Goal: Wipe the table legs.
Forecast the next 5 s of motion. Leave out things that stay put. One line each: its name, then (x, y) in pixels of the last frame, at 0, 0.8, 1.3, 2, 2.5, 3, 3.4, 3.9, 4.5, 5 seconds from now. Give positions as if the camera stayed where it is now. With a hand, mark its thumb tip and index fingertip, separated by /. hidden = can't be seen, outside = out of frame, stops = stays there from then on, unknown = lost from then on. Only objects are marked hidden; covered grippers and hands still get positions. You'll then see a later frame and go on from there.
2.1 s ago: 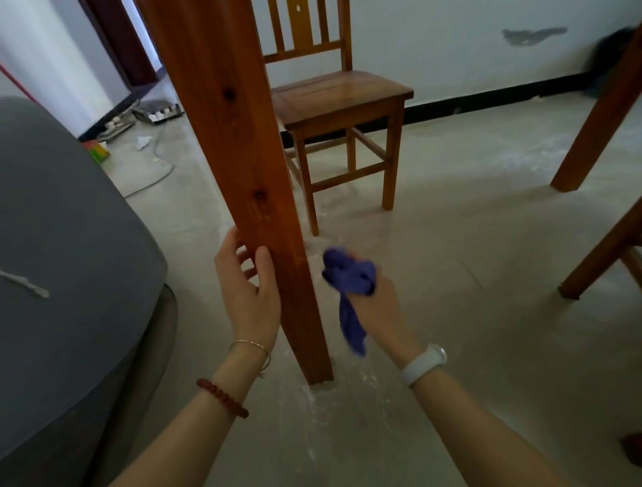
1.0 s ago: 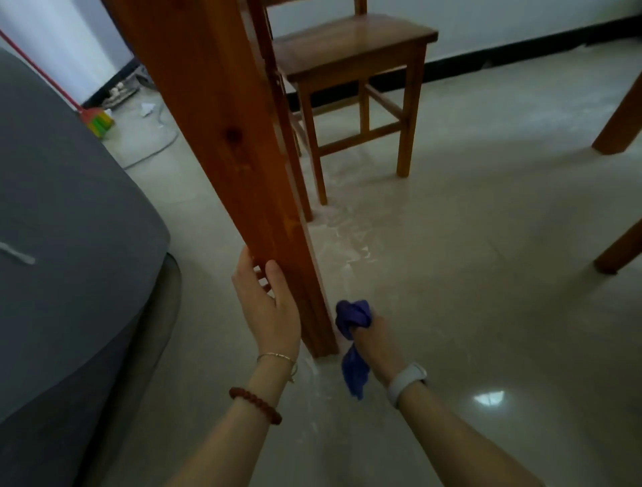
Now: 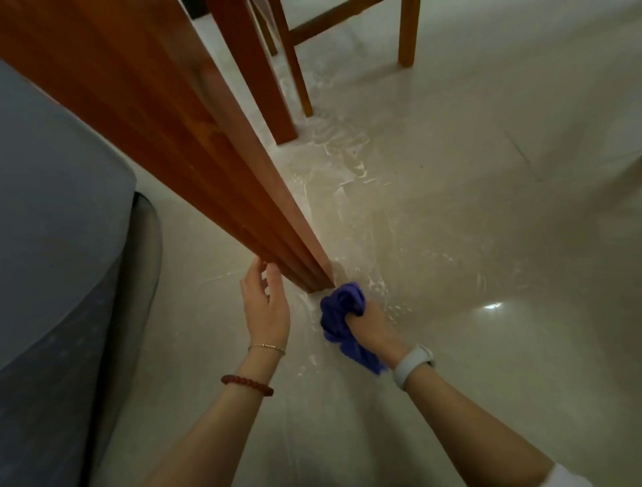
purple-blue cleaning cloth: (343, 316) (255, 299) (3, 126) outside (148, 198) (226, 258) (262, 287) (271, 292) (236, 309) (76, 149)
left hand: (267, 260)/(259, 249) (246, 283)/(244, 260) (30, 107)/outside unknown
right hand: (351, 315)/(344, 316) (248, 307)/(235, 278) (208, 204)/(194, 109) (56, 102)/outside (252, 238)/(227, 164) (284, 268)/(264, 215) (285, 266)/(272, 214) (290, 268)/(274, 216) (246, 308)/(239, 269) (50, 137)/(62, 63)

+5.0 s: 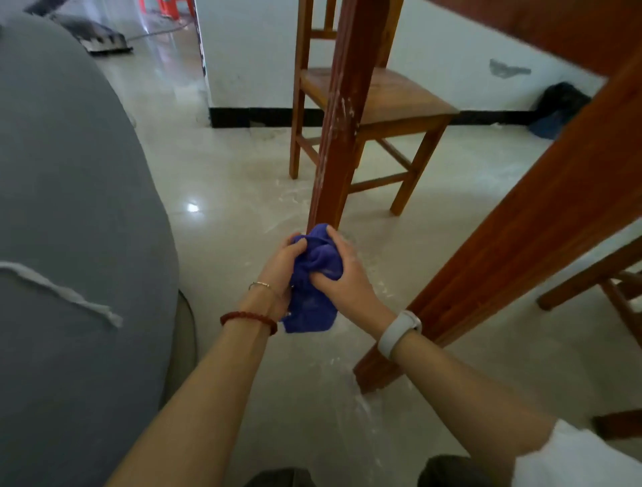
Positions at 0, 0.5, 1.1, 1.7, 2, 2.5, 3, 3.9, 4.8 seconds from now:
purple-blue cleaning cloth: (313, 279) (335, 179) (327, 165) (353, 164) (335, 33) (316, 120) (313, 95) (331, 58) (305, 215)
left hand: (306, 240)/(312, 236) (299, 165)/(302, 165) (319, 98)/(322, 96) (327, 99)/(338, 106) (320, 60)/(331, 69) (295, 72)/(315, 86) (304, 73)/(313, 79) (335, 19)/(335, 8) (302, 204)/(303, 202)
right hand: (306, 271)/(324, 225) (330, 173)/(356, 145) (324, 160)/(339, 143) (349, 164)/(362, 150) (327, 61)/(331, 31) (313, 140)/(308, 121) (310, 108)/(312, 85) (346, 73)/(358, 34) (335, 161)/(343, 133)

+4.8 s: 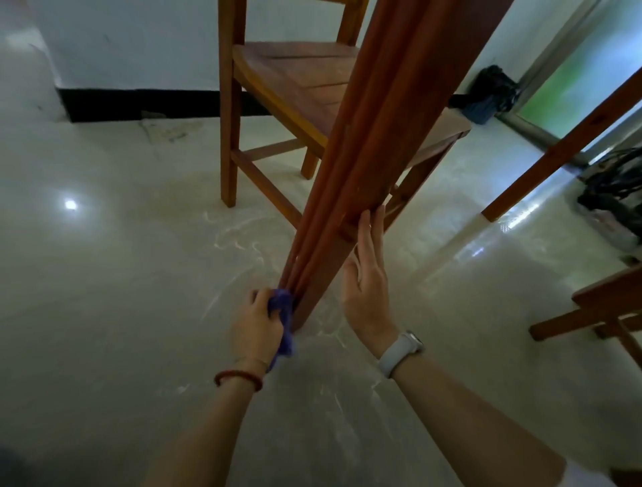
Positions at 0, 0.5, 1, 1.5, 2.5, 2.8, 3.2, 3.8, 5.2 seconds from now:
purple-blue cleaning cloth: (282, 319) (292, 308) (286, 317) (284, 367) (344, 287) (292, 358) (294, 344) (252, 255) (313, 253)
left hand: (275, 301)/(275, 294) (294, 281)/(289, 279) (285, 307)/(280, 302) (275, 333)/(275, 343) (278, 311)/(272, 309) (251, 325)/(241, 321) (264, 323)/(260, 319) (237, 231)/(205, 232) (307, 222)/(300, 223)
right hand: (346, 252)/(365, 208) (348, 250)/(365, 207) (335, 253)/(359, 213) (334, 253)/(359, 215) (350, 283)/(366, 269) (308, 324)/(318, 309) (302, 338)/(300, 321) (344, 260)/(349, 227) (334, 241)/(351, 188)

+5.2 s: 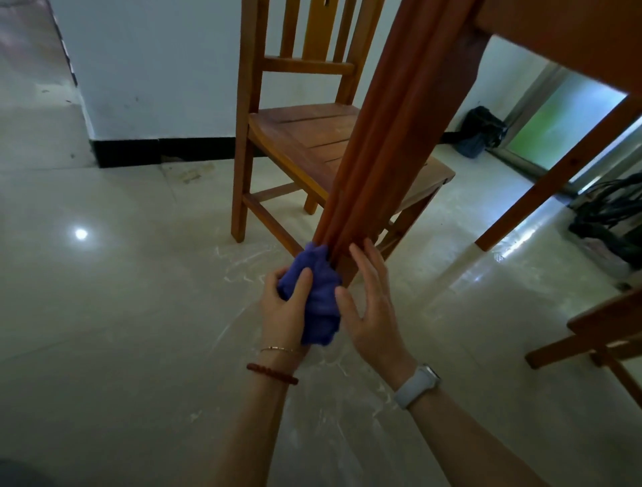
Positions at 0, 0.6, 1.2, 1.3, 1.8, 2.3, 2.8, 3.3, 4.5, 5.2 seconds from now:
purple-blue cleaning cloth: (316, 293) (391, 236) (419, 469) outside (463, 485) outside outside outside hidden hidden
left hand: (311, 268)/(305, 268) (339, 257)/(342, 249) (352, 408)/(339, 396) (360, 451)/(346, 439) outside outside outside outside unknown
right hand: (333, 286)/(346, 242) (395, 224)/(398, 204) (430, 473)/(428, 434) outside/(451, 466) outside/(462, 445) outside outside outside unknown

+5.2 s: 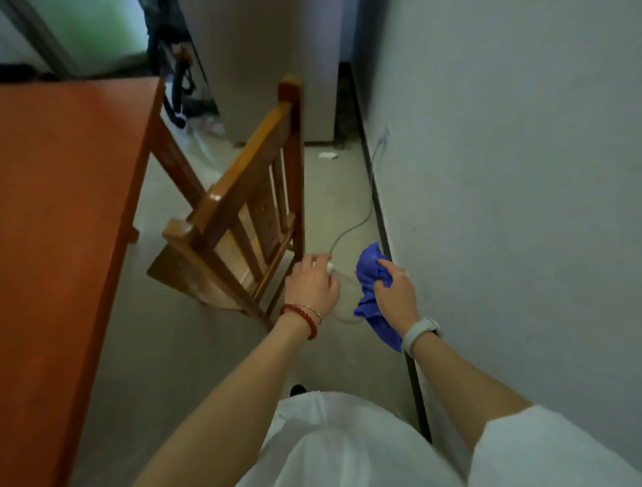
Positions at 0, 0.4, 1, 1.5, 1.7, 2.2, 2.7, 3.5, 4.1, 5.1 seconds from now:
purple-blue cleaning cloth: (373, 291) (400, 155) (391, 56) (354, 30) (346, 19) (297, 14) (192, 46) (206, 107) (167, 133) (172, 125)
left hand: (333, 271)/(329, 253) (386, 80)/(389, 63) outside outside outside (255, 2)/(245, 2) (164, 46)/(154, 47) (207, 114)/(198, 127) (179, 137)/(163, 139) (179, 148)/(166, 140)
right hand: (379, 281)/(374, 258) (411, 145)/(408, 125) (397, 42)/(396, 28) (356, 17)/(352, 8) (346, 6)/outside (294, 2)/outside (187, 39)/(175, 40) (201, 103)/(190, 108) (172, 132)/(157, 129) (179, 130)/(167, 120)

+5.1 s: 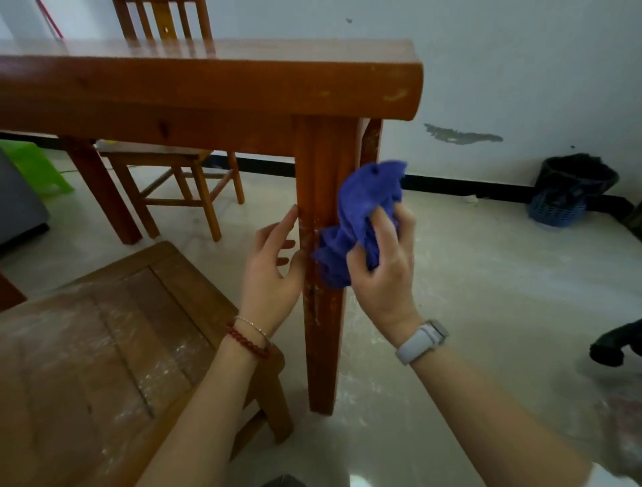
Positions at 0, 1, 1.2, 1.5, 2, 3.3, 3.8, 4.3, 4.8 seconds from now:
purple-blue cleaning cloth: (359, 216) (296, 206) (340, 351) (328, 258) (333, 320) (369, 338) (342, 413) (347, 438) (355, 457)
wooden chair with dusty seat: (110, 362) (110, 362) (110, 362) (110, 362) (133, 346) (167, 316) stops
left hand: (307, 245)/(296, 202) (247, 250)/(234, 225) (254, 270)/(247, 247) (297, 306)/(291, 281) (288, 325)/(284, 313) (322, 334)/(312, 313) (329, 339)/(307, 312) (327, 362)/(311, 338) (322, 363)/(308, 341)
right hand: (356, 239)/(365, 201) (318, 210)/(306, 188) (351, 363)/(337, 351) (341, 258)/(336, 241) (343, 320)/(334, 307) (373, 325)/(381, 307) (345, 379)/(345, 365) (346, 405)/(345, 399) (347, 421)/(344, 413)

